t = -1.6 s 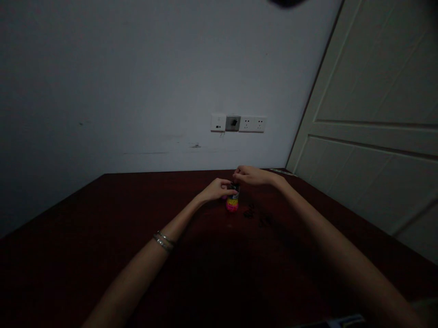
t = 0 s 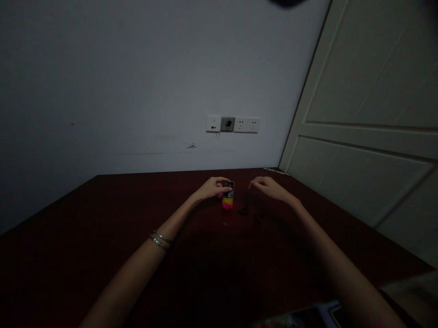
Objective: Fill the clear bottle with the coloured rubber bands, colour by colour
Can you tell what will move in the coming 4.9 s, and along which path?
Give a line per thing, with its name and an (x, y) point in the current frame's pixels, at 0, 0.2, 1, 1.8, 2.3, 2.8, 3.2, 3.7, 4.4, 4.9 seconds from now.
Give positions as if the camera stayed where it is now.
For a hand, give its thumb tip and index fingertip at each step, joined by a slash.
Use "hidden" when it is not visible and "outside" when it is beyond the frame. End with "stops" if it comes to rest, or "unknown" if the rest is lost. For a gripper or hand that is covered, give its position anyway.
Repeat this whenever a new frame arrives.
bunch of black rubber bands: (258, 217) (258, 217) (256, 221) (229, 181) (228, 184) hidden hidden hidden hidden hidden
left hand: (231, 189)/(232, 183) (234, 182)/(232, 178) (211, 169)/(213, 176) (223, 194)/(226, 186) (231, 199)/(227, 193) (232, 199)/(226, 193) (231, 199)/(226, 192) (229, 193)/(220, 197) (239, 220)/(238, 220) (246, 217)/(244, 214)

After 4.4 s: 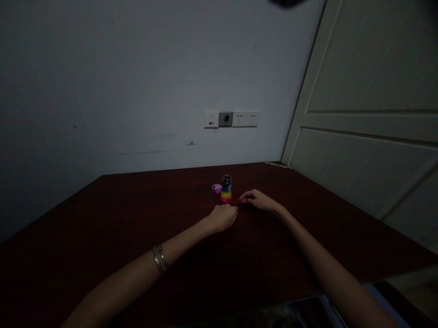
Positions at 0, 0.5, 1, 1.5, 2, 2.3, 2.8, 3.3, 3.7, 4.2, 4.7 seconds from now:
bunch of black rubber bands: (241, 207) (245, 206) (247, 203) (249, 178) (230, 172) (230, 177) (227, 179) (228, 178) (227, 177) hidden hidden
left hand: (238, 214)/(237, 215) (244, 211)/(243, 209) (243, 207)/(244, 207) (246, 182)/(246, 182) (228, 173)/(228, 175) (228, 177)/(228, 178) (224, 178)/(227, 180) (225, 177)/(227, 177) (226, 177)/(228, 177) (211, 190)/(211, 191) (206, 211)/(209, 211)
right hand: (246, 202)/(239, 202) (251, 198)/(247, 197) (252, 198)/(248, 198) (253, 198)/(248, 199) (253, 198)/(248, 199) (253, 198)/(248, 199) (253, 199)/(248, 200) (253, 199)/(248, 200) (253, 199)/(248, 200) (252, 203)/(246, 201) (259, 207)/(253, 205)

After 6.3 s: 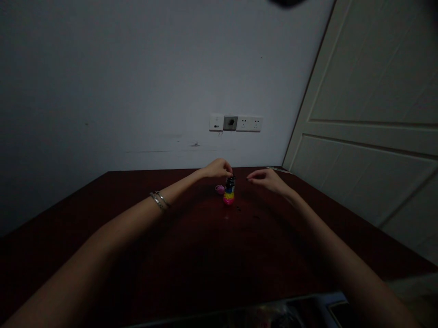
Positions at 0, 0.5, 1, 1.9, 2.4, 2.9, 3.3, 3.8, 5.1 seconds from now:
black rubber band: (239, 210) (239, 210) (239, 210) (239, 210) (239, 210) (239, 210) (237, 203) (235, 176) (232, 179)
left hand: (231, 176)/(232, 176) (235, 186)/(234, 183) (233, 186)/(233, 183) (235, 186)/(234, 182) (236, 186)/(233, 180) (236, 188)/(233, 180) stops
right hand: (250, 181)/(247, 180) (233, 177)/(232, 180) (224, 171)/(230, 181) (259, 212)/(251, 207) (250, 208)/(244, 206) (241, 209)/(236, 204) (243, 210)/(236, 207) (240, 173)/(238, 167) (234, 176)/(234, 182)

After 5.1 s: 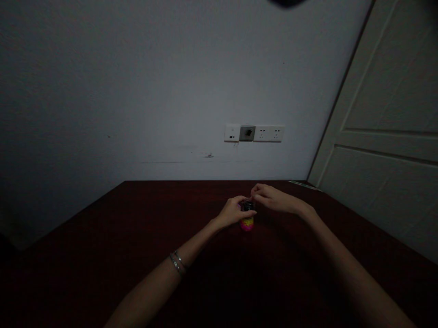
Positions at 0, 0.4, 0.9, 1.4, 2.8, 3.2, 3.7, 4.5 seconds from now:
clear bottle with coloured bands inside: (247, 216) (247, 217) (248, 214) (248, 215) (226, 199) (223, 199) stops
purple bottle cap with loop: hidden hidden hidden hidden (237, 209) (237, 208) (233, 184) (226, 185)
left hand: (256, 213)/(251, 203) (256, 214)/(252, 204) (256, 214)/(253, 204) (258, 214)/(253, 205) (233, 195)/(229, 189) (229, 197)/(226, 191) stops
right hand: (254, 197)/(253, 204) (253, 192)/(251, 201) (255, 254)/(252, 261) (247, 248)/(242, 251) (242, 215)/(233, 200) (239, 212)/(231, 204) (234, 187)/(232, 178) (227, 189)/(223, 178)

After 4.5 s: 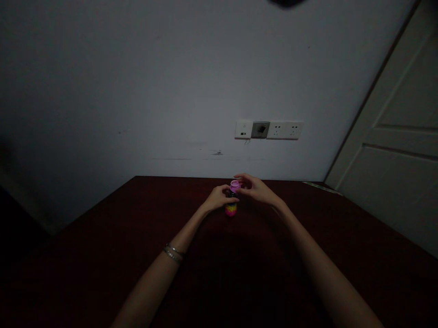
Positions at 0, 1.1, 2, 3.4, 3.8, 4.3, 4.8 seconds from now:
right hand: (237, 191)/(233, 178) (234, 193)/(229, 188) (235, 193)/(228, 182) (230, 194)/(229, 176) stops

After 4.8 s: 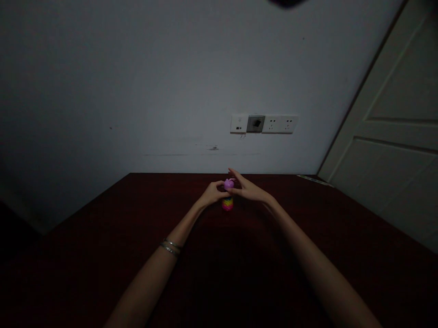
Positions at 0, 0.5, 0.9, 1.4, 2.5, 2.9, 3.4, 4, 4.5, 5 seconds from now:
clear bottle with coloured bands inside: (228, 199) (228, 199) (228, 198) (228, 199) (227, 198) (282, 181) (306, 193) (303, 197) stops
purple bottle cap with loop: (229, 184) (228, 184) (229, 184) (229, 184) (228, 183) (287, 167) (311, 179) (305, 183) (306, 183) (306, 187)
left hand: (231, 195)/(231, 187) (231, 194)/(231, 186) (231, 195)/(232, 186) (231, 195)/(229, 188) (234, 192)/(227, 185) (215, 184)/(213, 186) (214, 186)/(214, 191) (215, 187)/(214, 191) stops
right hand: (229, 190)/(227, 169) (229, 188)/(227, 171) (228, 189)/(227, 172) (225, 189)/(227, 177) (225, 203)/(224, 189) (280, 184)/(279, 177) (302, 197)/(299, 189) (301, 202)/(294, 194) (304, 204)/(296, 193) (282, 170)/(280, 157)

